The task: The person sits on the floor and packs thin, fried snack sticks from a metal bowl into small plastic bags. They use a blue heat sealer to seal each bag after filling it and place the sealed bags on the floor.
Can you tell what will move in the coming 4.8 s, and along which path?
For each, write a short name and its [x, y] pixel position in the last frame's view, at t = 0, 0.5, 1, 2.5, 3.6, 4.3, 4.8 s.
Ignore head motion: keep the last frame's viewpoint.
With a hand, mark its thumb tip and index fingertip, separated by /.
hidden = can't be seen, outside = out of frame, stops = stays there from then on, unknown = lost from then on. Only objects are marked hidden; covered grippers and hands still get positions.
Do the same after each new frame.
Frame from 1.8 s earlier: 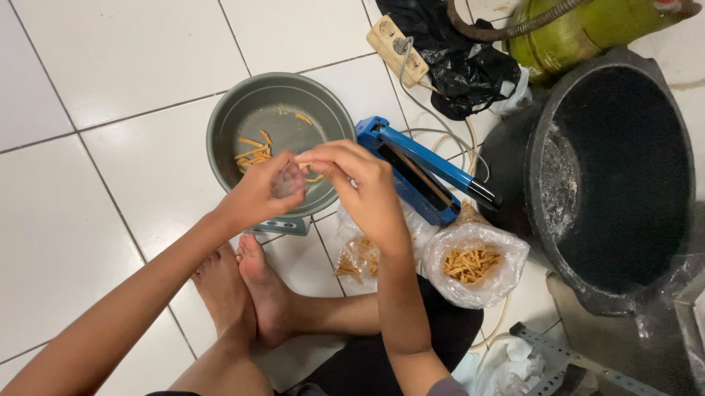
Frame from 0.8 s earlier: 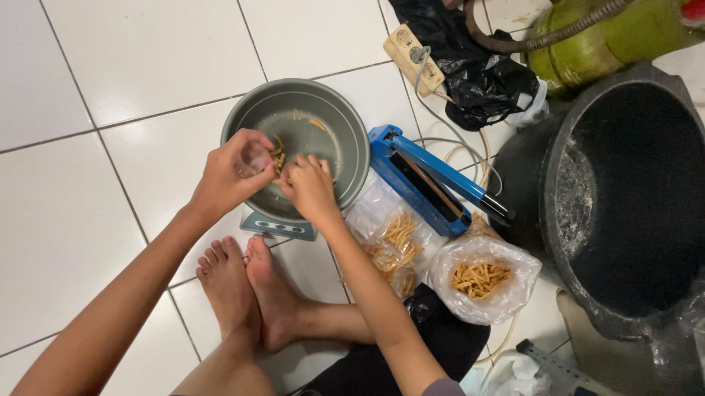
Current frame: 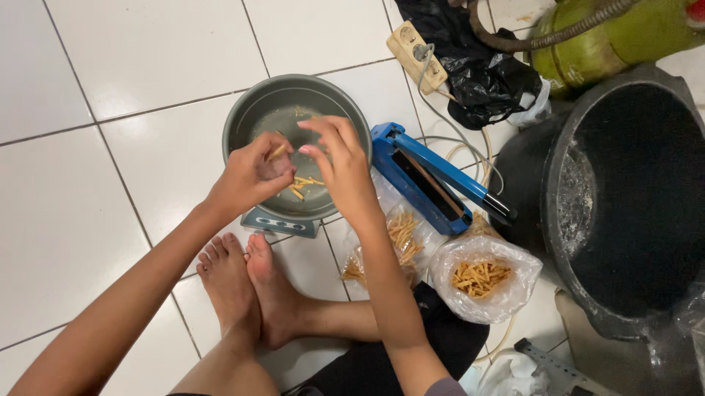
small clear plastic bag: [274, 164] [266, 161] [285, 172] [296, 172] [291, 167] [289, 124] [305, 145]
bunch of fried snack sticks: [303, 185] [294, 171] [317, 148] hidden hidden hidden hidden
fried snack stick: hidden hidden hidden hidden hidden [300, 170] [360, 122]
left hand: [295, 176]/[289, 151] [287, 169]/[284, 146] [303, 185]/[300, 156] [311, 196]/[315, 150] [305, 198]/[313, 138] [297, 153]/[295, 136] [303, 170]/[303, 151]
right hand: [303, 146]/[299, 124] [293, 173]/[297, 173] [308, 156]/[307, 144] [302, 179]/[302, 180] [325, 161]/[315, 158] [303, 182]/[312, 168] [388, 117]/[399, 113]

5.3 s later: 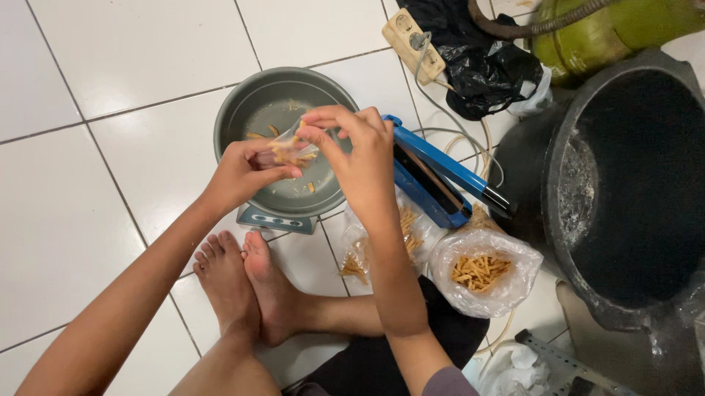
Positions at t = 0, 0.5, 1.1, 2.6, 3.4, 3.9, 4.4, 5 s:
small clear plastic bag: [289, 150] [305, 152] [304, 157] [255, 116] [273, 149] [298, 157] [395, 214] [415, 190]
fried snack stick: [301, 130] [318, 132] [305, 148] hidden hidden hidden hidden hidden
few fried snack sticks: [314, 113] [314, 113] [314, 113] [307, 143] [324, 127] hidden hidden hidden
left hand: [307, 176]/[303, 155] [301, 170]/[302, 152] [303, 174]/[305, 149] [254, 149]/[243, 111] [285, 177]/[281, 137] [302, 187]/[301, 145] [400, 228]/[404, 209] [424, 200]/[417, 193]
right hand: [294, 132]/[305, 122] [329, 125]/[333, 111] [310, 140]/[321, 134] [302, 155]/[307, 138] [320, 134]/[333, 120] [333, 177]/[332, 159] [433, 222]/[434, 210] [503, 150]/[491, 157]

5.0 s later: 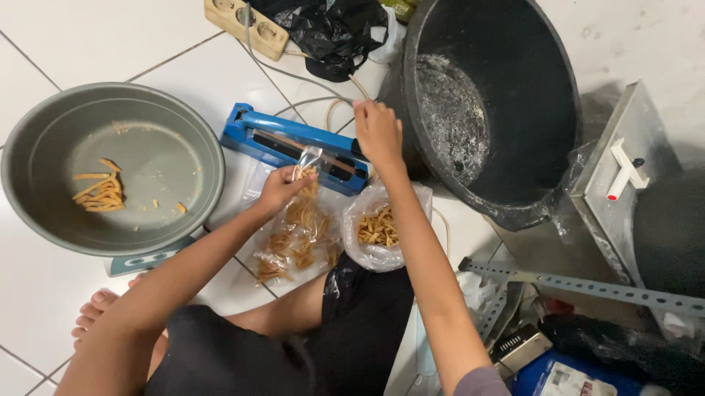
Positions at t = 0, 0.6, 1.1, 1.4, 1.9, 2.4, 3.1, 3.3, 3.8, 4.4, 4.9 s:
small clear plastic bag: [305, 171] [304, 173] [303, 173] [305, 173] [304, 174] [304, 173] [305, 174] [307, 172] [309, 213] [302, 213] [302, 213]
left hand: [316, 177]/[310, 172] [313, 173]/[304, 172] [317, 172]/[305, 173] [317, 173]/[303, 174] [314, 173]/[302, 173] [316, 173]/[304, 173] [315, 172]/[306, 172] [312, 173]/[306, 176] [319, 221]/[309, 211] [250, 259]/[269, 228] [236, 232]/[240, 219]
right hand: [358, 102]/[356, 113] [341, 120]/[342, 144] [339, 124]/[338, 152] [335, 127]/[335, 153] [334, 129]/[336, 150] [334, 127]/[337, 151] [340, 124]/[346, 147] [408, 142]/[383, 133] [409, 287]/[376, 283] [351, 276]/[328, 278] [277, 269]/[267, 263]

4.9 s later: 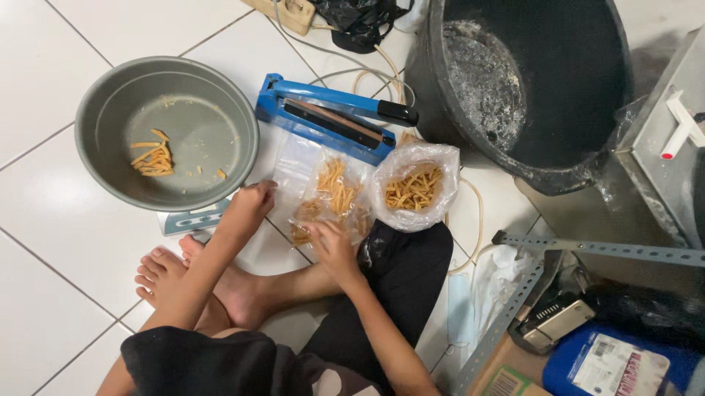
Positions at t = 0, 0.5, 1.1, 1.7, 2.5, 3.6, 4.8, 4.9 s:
small clear plastic bag: hidden [287, 191] [290, 191] [300, 174] [267, 188] [234, 179] [203, 189] [201, 188]
left hand: [271, 199]/[274, 187] [284, 198]/[284, 192] [303, 211]/[301, 171] [274, 172]/[275, 163] [269, 190]/[264, 184] [235, 167]/[231, 166] [222, 187]/[214, 152] [224, 193]/[211, 153]
right hand: [309, 227]/[300, 223] [297, 197]/[295, 199] [295, 186]/[299, 189] [336, 176]/[351, 160] [267, 194]/[261, 188] [248, 191]/[255, 182] [207, 222]/[196, 210] [202, 221]/[195, 211]

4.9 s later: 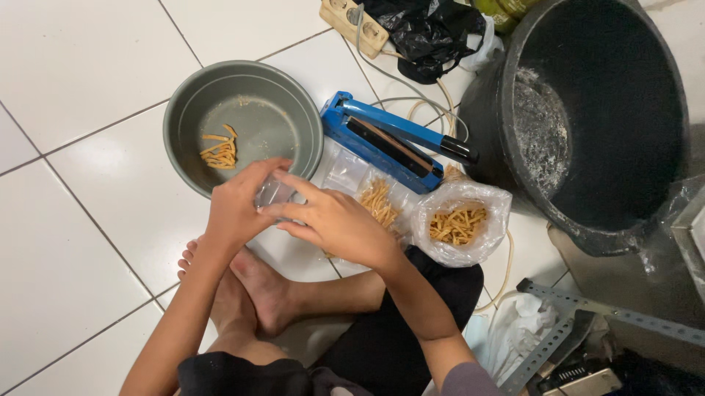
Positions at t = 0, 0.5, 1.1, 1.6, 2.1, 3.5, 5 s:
small clear plastic bag: [275, 194] [243, 193] [177, 186] [194, 180] [230, 183] [228, 179] [188, 174]
bunch of fried snack sticks: [219, 151] [219, 151] [218, 156] [242, 140] [235, 154] hidden hidden
left hand: [289, 200]/[287, 161] [274, 199]/[256, 175] [213, 183]/[183, 170] [230, 183]/[204, 169] [268, 186]/[240, 165] [269, 193]/[248, 169] [222, 186]/[212, 168]
right hand: [278, 226]/[271, 215] [266, 216]/[257, 207] [226, 167]/[223, 146] [239, 150]/[245, 147] [225, 169]/[223, 154] [235, 194]/[230, 163] [262, 178]/[259, 162]

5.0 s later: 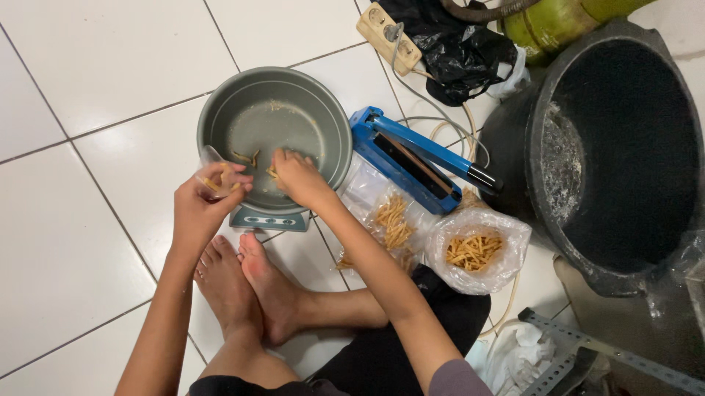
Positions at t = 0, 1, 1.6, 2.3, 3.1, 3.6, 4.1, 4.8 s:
small clear plastic bag: [218, 176] [267, 193] [258, 183] [227, 172] [245, 182] [258, 187] [260, 183] [230, 175]
bunch of fried snack sticks: [274, 172] [282, 170] [258, 182] hidden hidden hidden hidden hidden
left hand: [249, 190]/[242, 172] [299, 202]/[282, 189] [292, 196]/[278, 173] [253, 174]/[253, 163] [276, 198]/[266, 175] [297, 203]/[285, 179] [287, 201]/[271, 180] [272, 186]/[253, 165]
right hand: [281, 181]/[279, 165] [282, 173]/[282, 147] [284, 152]/[289, 126] [289, 194]/[288, 197] [291, 144]/[286, 142] [275, 164]/[264, 147] [267, 171]/[262, 158] [298, 198]/[302, 193]

